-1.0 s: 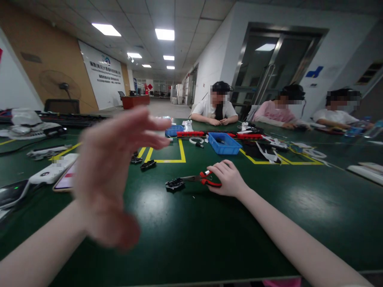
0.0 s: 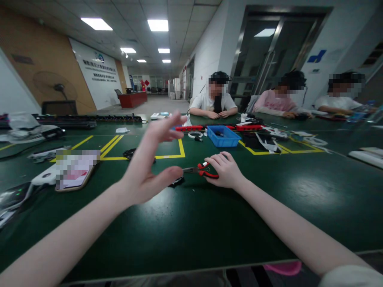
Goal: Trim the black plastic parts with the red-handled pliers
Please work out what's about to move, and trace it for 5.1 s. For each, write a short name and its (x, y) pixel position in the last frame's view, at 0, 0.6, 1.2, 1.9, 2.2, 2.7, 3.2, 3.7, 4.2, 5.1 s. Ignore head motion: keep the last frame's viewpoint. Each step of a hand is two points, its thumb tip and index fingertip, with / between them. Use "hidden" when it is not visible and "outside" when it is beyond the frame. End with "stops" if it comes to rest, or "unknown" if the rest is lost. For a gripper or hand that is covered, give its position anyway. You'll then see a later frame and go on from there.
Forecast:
left hand: (181, 164)/(183, 135) (178, 185)/(176, 177) (177, 185)/(176, 178) (176, 185)/(176, 178) (176, 186)/(176, 178) (176, 186)/(177, 178) (176, 186)/(177, 179) stops
right hand: (206, 175)/(204, 160) (204, 174)/(203, 162) (202, 177)/(201, 167) (202, 177)/(201, 167) (202, 177)/(201, 167) (204, 177)/(202, 167) (200, 180)/(201, 166) (201, 179)/(203, 167) stops

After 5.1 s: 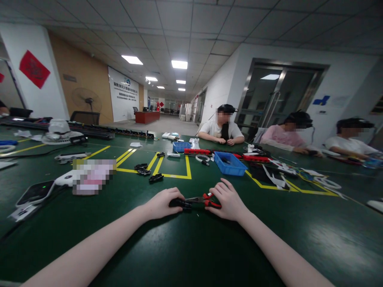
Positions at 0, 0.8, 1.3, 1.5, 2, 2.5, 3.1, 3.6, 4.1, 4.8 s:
red-handled pliers: (206, 199) (206, 200) (204, 200) (206, 199) (203, 201) (206, 199) (204, 201) (203, 199) (200, 195) (204, 191)
left hand: (181, 209)/(185, 202) (181, 210)/(185, 202) (181, 210)/(185, 203) (181, 210)/(185, 202) (180, 210)/(185, 202) (181, 210)/(185, 202) (180, 210)/(185, 202) (193, 212)/(202, 201) (275, 265)/(290, 277) (185, 197)/(183, 188)
right hand: (207, 207)/(209, 194) (206, 206)/(208, 193) (205, 207)/(208, 195) (206, 206)/(209, 195) (204, 208)/(206, 194) (206, 206)/(208, 194) (205, 208)/(207, 195) (204, 206)/(207, 193) (200, 203)/(203, 188) (205, 198)/(205, 185)

